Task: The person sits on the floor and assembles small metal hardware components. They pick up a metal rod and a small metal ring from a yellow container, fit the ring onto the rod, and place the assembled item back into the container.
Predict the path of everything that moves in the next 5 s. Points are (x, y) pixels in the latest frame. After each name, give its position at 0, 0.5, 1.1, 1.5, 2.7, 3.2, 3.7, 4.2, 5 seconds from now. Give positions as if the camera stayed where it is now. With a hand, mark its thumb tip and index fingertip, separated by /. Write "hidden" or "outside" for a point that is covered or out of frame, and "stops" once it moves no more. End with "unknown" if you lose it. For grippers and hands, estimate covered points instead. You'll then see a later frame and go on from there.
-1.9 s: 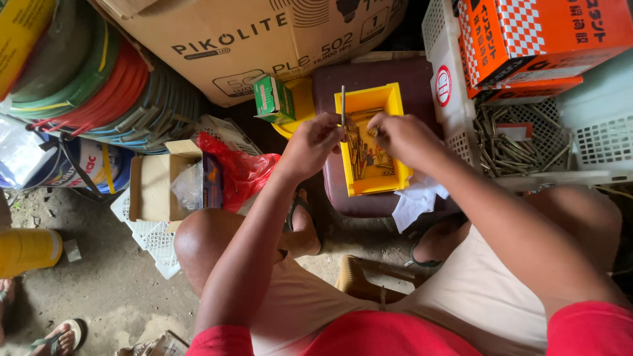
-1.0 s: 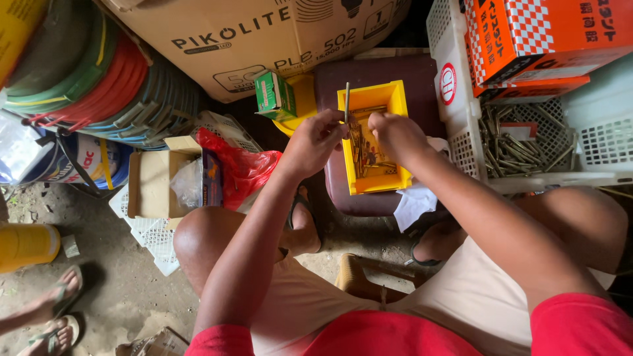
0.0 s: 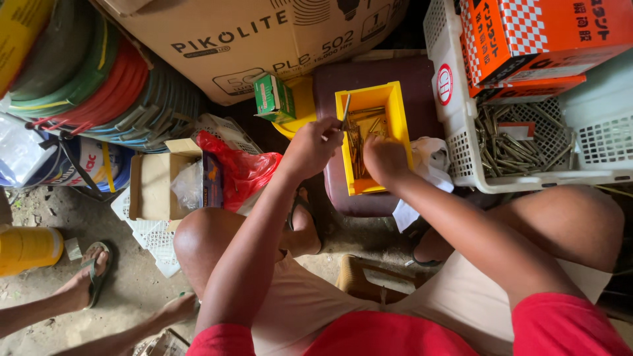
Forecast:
threaded metal rod: (345, 112) (362, 123) (371, 123) (375, 126) (378, 125) (375, 123) (358, 111) (349, 104) (341, 97)
left hand: (342, 134)/(343, 126) (352, 142)/(359, 132) (356, 140)/(366, 132) (359, 142)/(368, 133) (363, 143)/(374, 132) (369, 138)/(376, 121) (356, 124)/(362, 123) (346, 120)/(353, 111) (341, 115)/(347, 101)
right hand: (375, 148)/(375, 148) (395, 112)/(384, 106) (404, 102)/(396, 102) (404, 97)/(399, 107) (398, 113)/(383, 106) (386, 113)/(371, 111) (385, 114)/(376, 111) (381, 124)/(378, 118) (369, 126)/(370, 125)

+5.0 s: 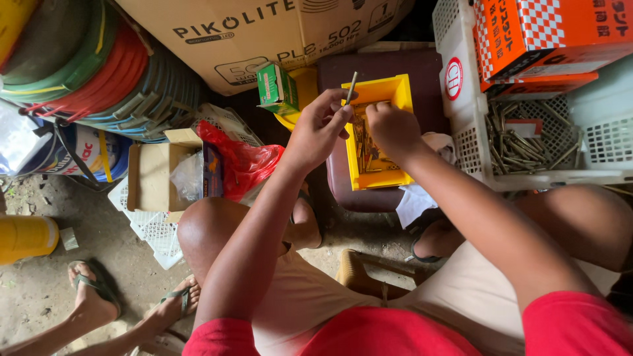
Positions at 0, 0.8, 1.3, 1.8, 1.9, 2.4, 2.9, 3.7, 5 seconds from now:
threaded metal rod: (351, 89) (348, 88) (378, 112) (382, 116) (380, 119) (378, 120) (366, 108) (368, 109) (375, 122)
shiny metal sleeve: hidden (362, 111) (414, 87) (404, 95) (394, 104) (382, 115) (369, 104) (371, 106) (377, 121)
left hand: (350, 108)/(357, 94) (343, 108)/(353, 95) (371, 130)/(376, 126) (370, 132)/(379, 123) (370, 133)/(378, 123) (374, 131)/(380, 124) (364, 120)/(366, 114) (363, 121)/(366, 114) (363, 127)/(367, 119)
right hand: (376, 120)/(377, 119) (365, 117)/(360, 113) (414, 94)/(417, 82) (406, 100)/(407, 89) (397, 109)/(398, 98) (383, 122)/(382, 110) (377, 136)/(376, 136) (384, 165)/(386, 169) (397, 121)/(395, 109)

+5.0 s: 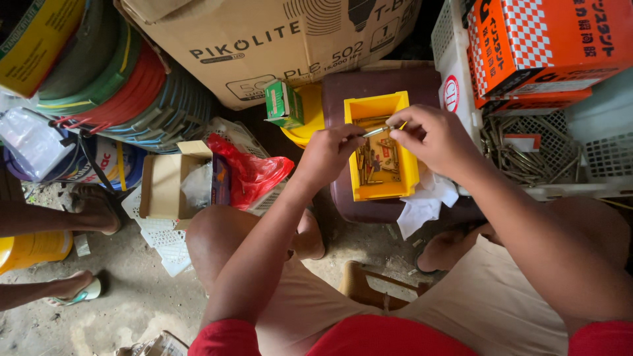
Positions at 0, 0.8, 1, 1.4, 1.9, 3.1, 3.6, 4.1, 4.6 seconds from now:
right hand: (393, 133)/(391, 121) (394, 134)/(389, 127) (393, 133)/(390, 126) (392, 125)/(399, 146) (395, 138)/(394, 125) (393, 139)/(395, 127) (399, 139)/(400, 119) (396, 130)/(404, 142) (395, 130)/(398, 134)

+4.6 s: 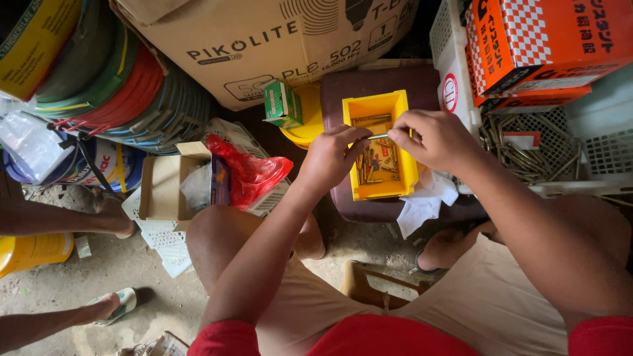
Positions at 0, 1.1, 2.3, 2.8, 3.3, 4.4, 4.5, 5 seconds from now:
threaded metal rod: (378, 136) (379, 132) (518, 150) hidden hidden hidden hidden hidden
shiny metal sleeve: (379, 136) (381, 131) (518, 151) hidden hidden hidden hidden hidden
left hand: (365, 140)/(369, 133) (366, 139)/(369, 131) (348, 117)/(348, 114) (341, 114)/(344, 113) (344, 115)/(346, 110) (335, 120)/(337, 114) (336, 121)/(339, 115) (341, 128)/(342, 116)
right hand: (393, 130)/(396, 134) (391, 141)/(390, 120) (511, 138)/(529, 143) (504, 107)/(507, 103) (422, 132)/(418, 122) (378, 131)/(376, 131) (378, 130)/(376, 131) (365, 115)/(367, 121)

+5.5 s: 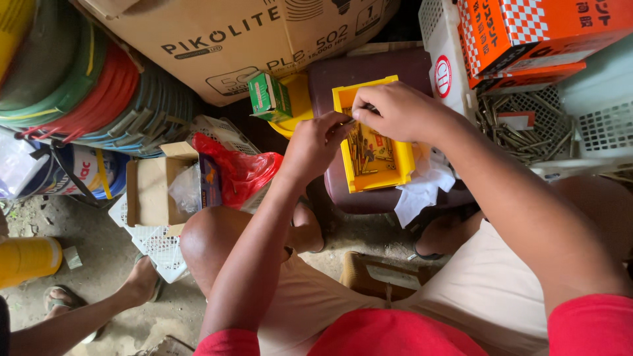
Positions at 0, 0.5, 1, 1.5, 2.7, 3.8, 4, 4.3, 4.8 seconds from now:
threaded metal rod: (352, 120) (352, 97) (353, 95) (358, 97) (377, 122) (344, 91) (346, 94) (347, 93) (350, 97)
left hand: (349, 128)/(351, 118) (333, 115)/(336, 108) (334, 113)/(338, 104) (337, 118)/(341, 108) (367, 142)/(376, 122) (337, 107)/(344, 101) (338, 109)/(344, 102) (339, 109)/(345, 102) (342, 112)/(348, 113)
right hand: (361, 110)/(375, 117) (385, 102)/(383, 100) (367, 150)/(366, 150) (356, 135)/(354, 133) (395, 104)/(384, 102) (374, 168)/(374, 172) (377, 175)/(378, 171) (371, 173)/(373, 166) (380, 89)/(376, 79)

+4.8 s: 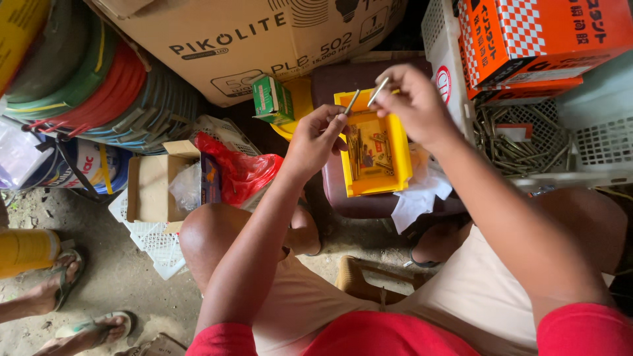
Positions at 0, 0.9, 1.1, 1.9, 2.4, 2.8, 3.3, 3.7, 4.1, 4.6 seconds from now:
threaded metal rod: (351, 103) (361, 115) (361, 117) (345, 100) (346, 102) (346, 102) (356, 111) (371, 127) (377, 128) (383, 132)
shiny metal sleeve: (378, 92) (378, 94) (369, 107) (347, 97) (348, 99) (348, 99) (359, 109) (375, 126) (379, 127) (385, 132)
small metal nut: hidden hidden hidden hidden hidden hidden (373, 109) (391, 121) (395, 124) (401, 130)
left hand: (343, 116)/(350, 118) (352, 124)/(359, 119) (353, 126)/(360, 115) (338, 111)/(340, 112) (338, 112)/(341, 112) (338, 112)/(341, 110) (345, 121)/(347, 118) (356, 134)/(357, 129) (358, 133)/(363, 132) (367, 135)/(369, 132)
right hand: (381, 96)/(377, 86) (378, 98)/(381, 85) (369, 110)/(371, 97) (372, 124)/(367, 118) (361, 137)/(355, 142) (361, 129)/(358, 139) (376, 117)/(370, 106) (392, 125)/(389, 115) (398, 126)/(398, 118) (400, 117)/(407, 142)

